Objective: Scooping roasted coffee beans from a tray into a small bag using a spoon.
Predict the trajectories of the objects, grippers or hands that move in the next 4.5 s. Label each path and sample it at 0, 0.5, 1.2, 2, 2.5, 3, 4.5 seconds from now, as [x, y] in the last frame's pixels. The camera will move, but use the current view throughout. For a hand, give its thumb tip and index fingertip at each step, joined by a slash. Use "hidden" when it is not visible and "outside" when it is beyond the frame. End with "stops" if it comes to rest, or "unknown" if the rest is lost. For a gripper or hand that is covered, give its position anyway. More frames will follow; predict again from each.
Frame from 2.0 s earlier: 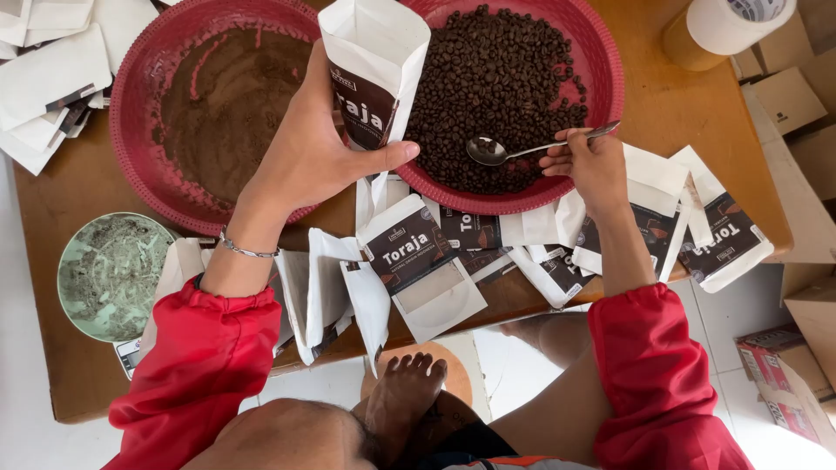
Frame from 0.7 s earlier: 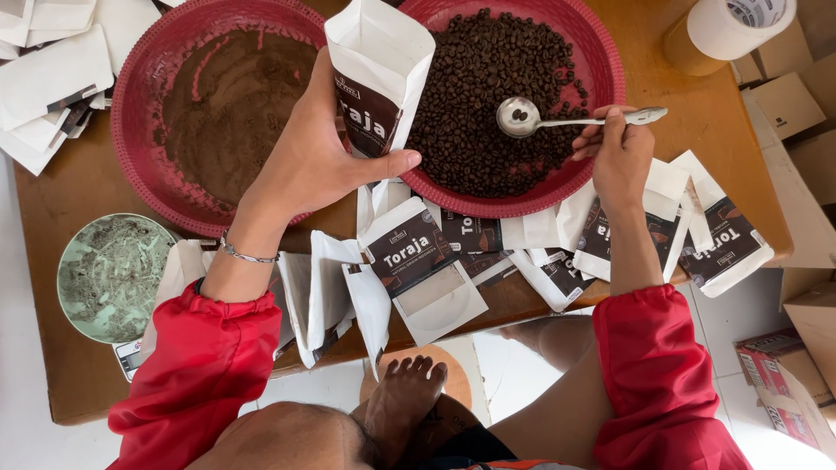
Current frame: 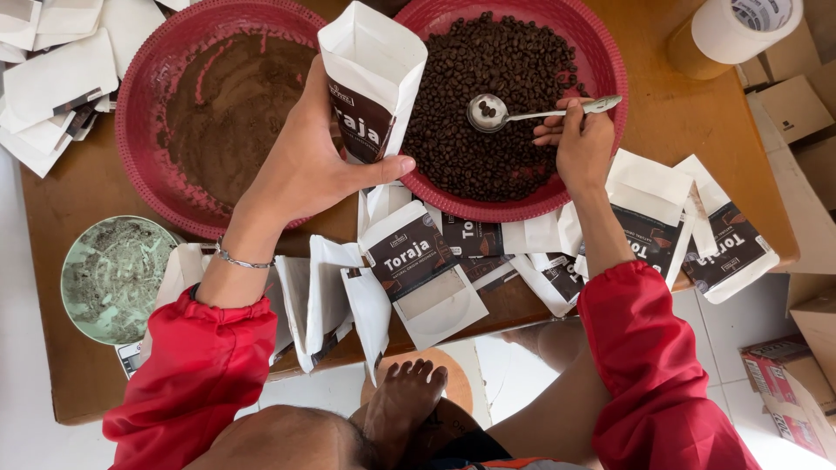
white and brown Toraja coffee bag: [370, 85] [370, 85] [375, 90] [376, 91] [377, 90] [436, 121] [367, 48]
metal spoon: [532, 115] [533, 113] [536, 118] [534, 128] [532, 128] [566, 99] [521, 127]
left hand: [410, 162]/[362, 49] [411, 160]/[363, 49] [414, 165]/[370, 60] [414, 165]/[371, 61] [412, 165]/[372, 60] [425, 182]/[425, 93] [385, 154]/outside
right hand: [577, 99]/[556, 106] [578, 99]/[557, 106] [584, 101]/[562, 111] [577, 114]/[559, 122] [576, 114]/[557, 121] [623, 89]/[597, 92] [546, 109]/[529, 120]

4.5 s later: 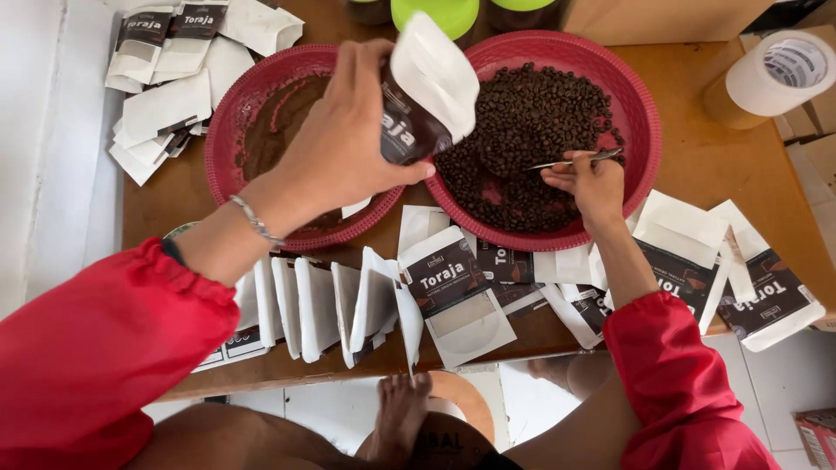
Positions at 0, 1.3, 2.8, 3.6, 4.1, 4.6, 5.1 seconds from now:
white and brown Toraja coffee bag: [425, 91] [475, 112] [479, 136] stops
metal spoon: [555, 164] [543, 158] [614, 145] [605, 159] [566, 156] [566, 151] [567, 148]
left hand: [431, 179]/[391, 52] [486, 166]/[445, 87] [489, 190]/[453, 112] stops
right hand: [580, 150]/[563, 158] [567, 150]/[555, 156] [638, 134]/[620, 139] [653, 141]/[626, 151] [603, 143]/[586, 151] stops

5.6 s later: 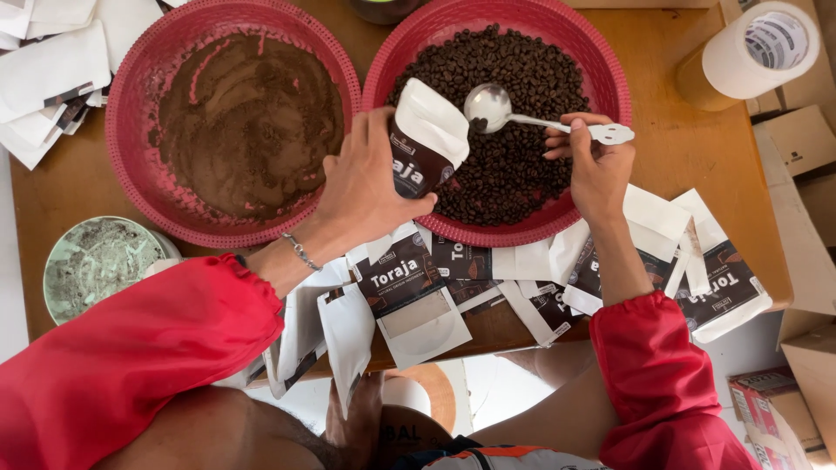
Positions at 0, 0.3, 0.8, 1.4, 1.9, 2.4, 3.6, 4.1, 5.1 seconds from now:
white and brown Toraja coffee bag: [425, 140] [438, 164] [431, 152] [386, 106] [382, 113] [388, 116] stops
metal spoon: [536, 121] [523, 111] [530, 107] [497, 171] [474, 177] [482, 182] [471, 179] [475, 175] [474, 160]
left hand: [428, 200]/[394, 114] [448, 223]/[404, 150] [449, 209]/[398, 137] [424, 160]/[361, 99] [418, 167]/[354, 103] [420, 171]/[361, 107] [420, 177]/[366, 114] stops
right hand: [579, 121]/[563, 120] [570, 121]/[556, 118] [576, 123]/[559, 117] [525, 144]/[517, 164] [495, 156]/[489, 170] [509, 153]/[499, 172] [495, 165]/[481, 173] [500, 159]/[485, 169] [498, 159]/[489, 158]

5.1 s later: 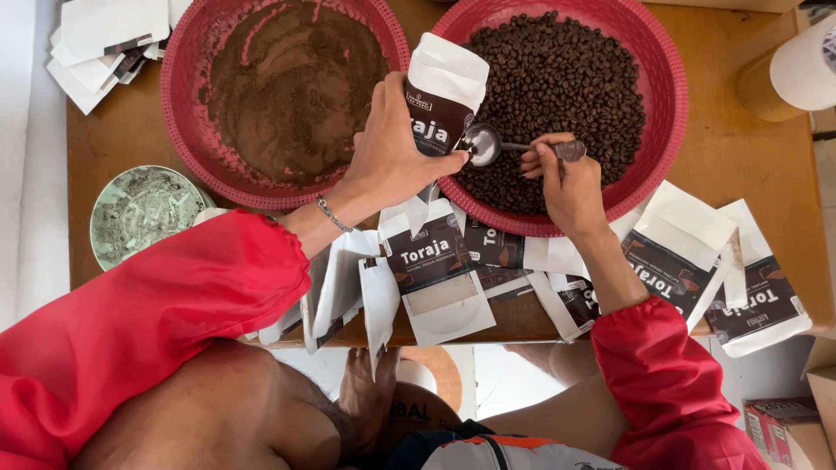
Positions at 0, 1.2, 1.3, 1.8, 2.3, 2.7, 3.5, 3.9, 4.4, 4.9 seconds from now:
white and brown Toraja coffee bag: [441, 97] [437, 102] [441, 104] [448, 105] [446, 106] [440, 106] [429, 111] stops
metal spoon: [517, 146] [527, 161] [534, 162] [574, 147] [577, 133] [576, 127] [644, 93] [573, 96] [645, 101] [552, 157]
left hand: [467, 155]/[417, 90] [462, 160]/[413, 89] [462, 161]/[418, 97] [471, 162]/[424, 94] [460, 169]/[420, 92] [455, 169]/[415, 93] [452, 165]/[411, 113] [441, 168]/[404, 105] [448, 171]/[414, 112] [444, 170]/[408, 113]
right hand: [542, 147]/[532, 147] [561, 139]/[543, 157] [572, 137]/[554, 155] [620, 126]/[599, 141] [625, 122]/[601, 129] [623, 118]/[601, 125] [645, 111]/[652, 83] [591, 124]/[580, 103] [689, 118]/[663, 107] [594, 143]/[574, 147]

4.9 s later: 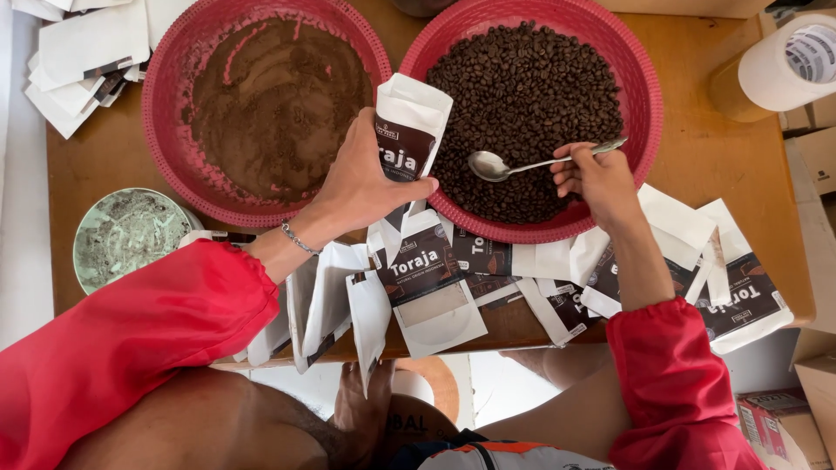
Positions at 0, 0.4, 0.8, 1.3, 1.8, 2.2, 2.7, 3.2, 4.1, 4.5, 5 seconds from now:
white and brown Toraja coffee bag: [409, 129] [416, 130] [417, 132] [412, 135] [421, 135] [425, 135] [450, 158] [460, 149] [423, 148] stops
metal spoon: [536, 164] [542, 151] [568, 104] [560, 158] [565, 160] [567, 157] [596, 131] [571, 119] [538, 132] [535, 127] [536, 120]
left hand: [428, 184]/[391, 129] [433, 186]/[399, 130] [435, 187]/[400, 131] [434, 187]/[397, 133] [441, 190]/[405, 131] [444, 191]/[408, 128] [442, 212]/[423, 137] [463, 208]/[434, 126] [427, 206]/[397, 129] [425, 207]/[395, 129] [431, 208]/[402, 129]
right hand: [575, 150]/[556, 155] [583, 139]/[566, 142] [594, 124]/[575, 112] [610, 132]/[580, 146] [607, 140]/[585, 151] [610, 140]/[588, 150] [651, 123]/[621, 130] [620, 159]/[596, 141] [568, 126]/[554, 132] [562, 124]/[549, 127] [559, 121]/[548, 123]

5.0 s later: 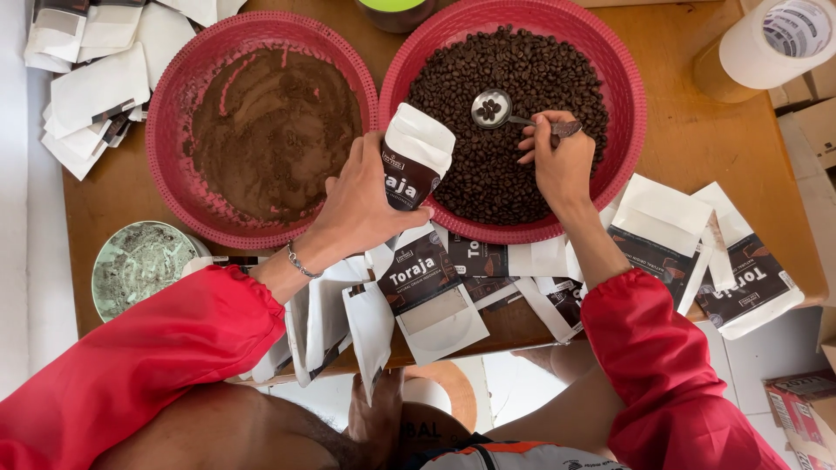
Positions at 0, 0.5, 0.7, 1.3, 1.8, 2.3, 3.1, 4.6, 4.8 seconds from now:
metal spoon: [521, 120] [529, 119] [534, 126] [540, 124] [535, 127] [536, 127] [532, 126] [535, 114] [535, 114]
right hand: [544, 118]/[533, 121] [550, 114]/[540, 120] [564, 108]/[548, 121] [568, 104]/[555, 121] [563, 109]/[550, 127] [565, 107]/[551, 124] [559, 109]/[546, 124] [560, 115]/[544, 120] [563, 115]/[547, 120]

